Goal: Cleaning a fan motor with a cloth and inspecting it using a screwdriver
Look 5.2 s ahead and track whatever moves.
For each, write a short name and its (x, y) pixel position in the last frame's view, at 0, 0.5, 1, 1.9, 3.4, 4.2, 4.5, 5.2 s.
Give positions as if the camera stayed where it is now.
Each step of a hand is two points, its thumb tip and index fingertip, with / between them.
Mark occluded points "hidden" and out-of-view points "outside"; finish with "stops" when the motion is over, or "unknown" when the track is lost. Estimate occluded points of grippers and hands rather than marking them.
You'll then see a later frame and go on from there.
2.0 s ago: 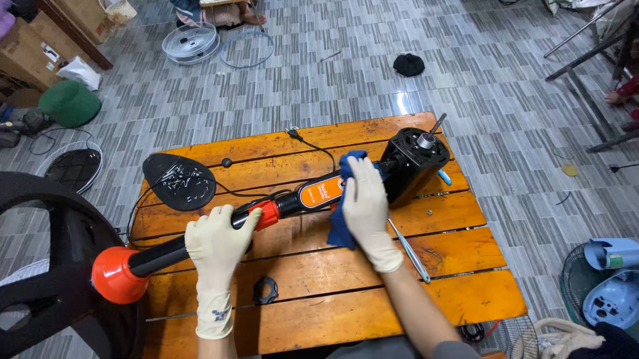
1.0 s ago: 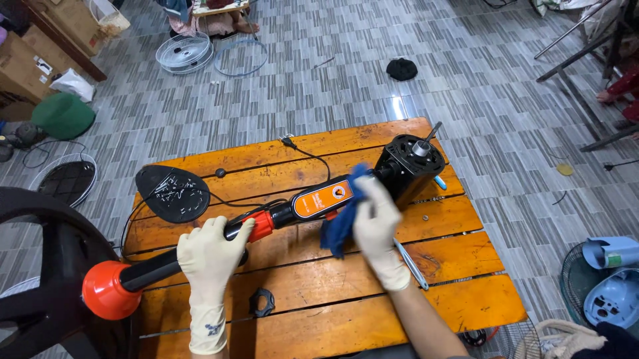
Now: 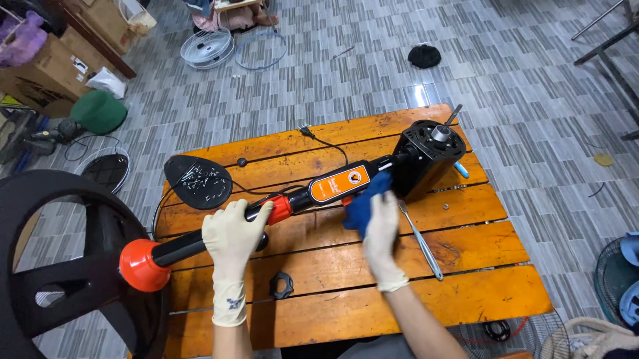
blue cloth: (364, 206) (330, 240) (337, 230) (321, 233) (373, 234) (354, 230) (345, 232) (341, 229)
right hand: (371, 194)/(380, 185) (331, 224)/(329, 209) (339, 210)/(344, 209) (330, 204)/(332, 196) (368, 223)/(367, 213) (339, 206)/(338, 200) (333, 212)/(332, 206) (342, 211)/(341, 206)

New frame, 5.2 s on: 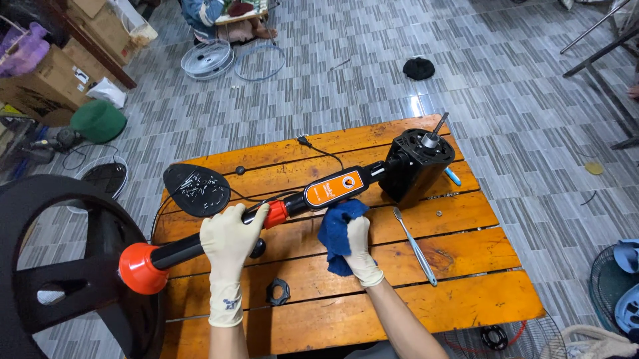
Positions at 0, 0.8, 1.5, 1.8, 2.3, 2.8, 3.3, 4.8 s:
blue cloth: (337, 233) (345, 230) (354, 219) (357, 224) (358, 219) (376, 205) (370, 228) (370, 228)
light blue and white toothbrush: (415, 246) (415, 246) (415, 246) (415, 246) (415, 246) (415, 246) (415, 246) (373, 212)
right hand: (339, 216)/(338, 211) (348, 214)/(329, 218) (360, 183)/(340, 191) (367, 200)/(356, 206) (361, 196)/(356, 198) (360, 202)/(354, 200) (384, 253)/(374, 247) (371, 201)/(351, 225)

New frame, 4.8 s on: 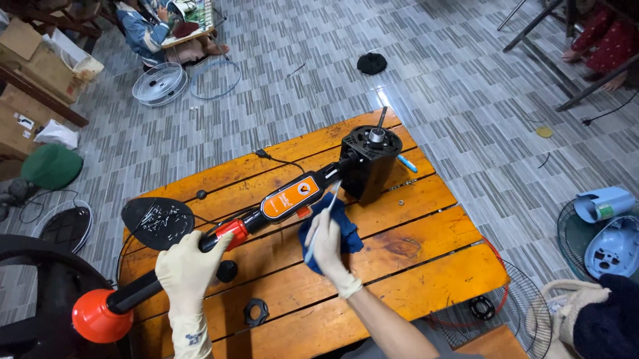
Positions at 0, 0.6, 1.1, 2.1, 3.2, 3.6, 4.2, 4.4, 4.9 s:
black and orange pedestal fan body with motor: (233, 232) (233, 233) (233, 233) (236, 240) (244, 265) (246, 262) (248, 259) stops
light blue and white toothbrush: (323, 221) (322, 217) (320, 215) (389, 216) (418, 155) (427, 178) (420, 194) (420, 200) (443, 219)
left hand: (230, 236)/(206, 249) (231, 236)/(206, 249) (230, 236)/(206, 250) (226, 251)/(207, 253) (211, 263)/(209, 267) (216, 273)/(212, 265) (227, 255)/(216, 260) (227, 251)/(216, 260) (221, 255)/(216, 260)
right hand: (328, 208)/(312, 235) (331, 201)/(310, 231) (329, 202)/(309, 230) (383, 214)/(389, 229) (389, 167)/(413, 160) (399, 191)/(404, 176) (397, 202)/(413, 177) (402, 200)/(412, 201) (443, 225)/(442, 223)

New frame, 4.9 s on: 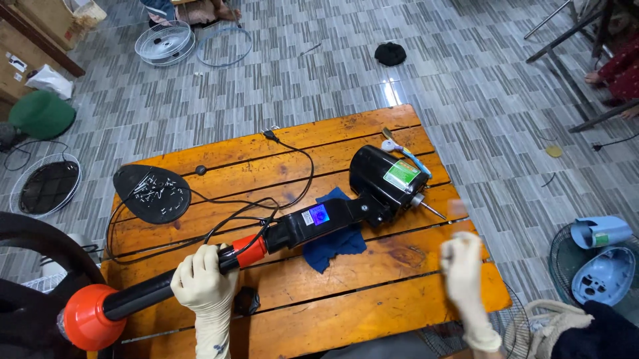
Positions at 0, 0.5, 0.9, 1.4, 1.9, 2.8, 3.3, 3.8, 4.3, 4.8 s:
light blue and white toothbrush: (457, 234) (385, 239) (386, 237) (378, 235) (364, 233) (383, 238) (355, 233) (323, 243) (348, 233) (321, 261)
right hand: (457, 241)/(455, 238) (381, 249)/(383, 235) (384, 246)/(382, 232) (373, 244)/(368, 235) (361, 242)/(360, 230) (380, 247)/(379, 235) (352, 242)/(349, 234) (322, 251)/(319, 245) (347, 241)/(346, 229) (320, 277)/(320, 258)

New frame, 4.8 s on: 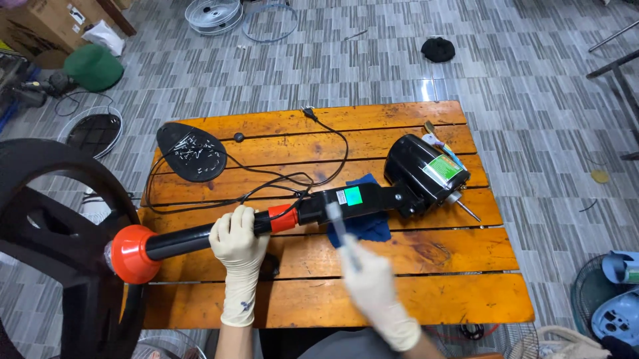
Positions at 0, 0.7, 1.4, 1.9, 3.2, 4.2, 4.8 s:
light blue and white toothbrush: (345, 240) (333, 215) (327, 205) (333, 201) (315, 197) (336, 203) (340, 201)
right hand: (343, 254)/(345, 237) (331, 220)/(332, 222) (327, 212)/(333, 215) (341, 208)/(353, 218) (326, 201)/(341, 211) (346, 217)/(360, 216) (349, 210)/(364, 217)

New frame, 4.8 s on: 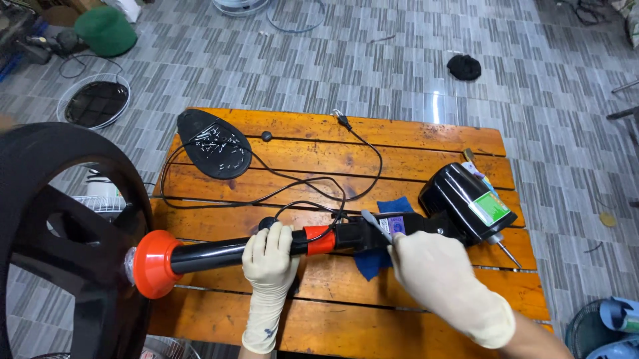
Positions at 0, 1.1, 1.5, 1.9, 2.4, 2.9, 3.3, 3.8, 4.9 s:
blue cloth: (377, 255) (377, 255) (377, 255) (377, 255) (392, 294) (388, 258) (361, 240) (384, 251) (417, 264)
light blue and white toothbrush: (386, 235) (413, 261) (472, 294) (490, 316) stops
left hand: (293, 231)/(287, 227) (289, 226)/(286, 230) (293, 225)/(288, 226) (289, 250)/(289, 217) (295, 251)/(291, 226) stops
right hand: (392, 244)/(405, 253) (402, 270)/(399, 264) (463, 299)/(466, 286) (429, 286)/(431, 267) (422, 261)/(426, 257) (410, 235)/(412, 212) (367, 244)/(366, 222) (400, 227)/(403, 205) (442, 247)/(446, 222)

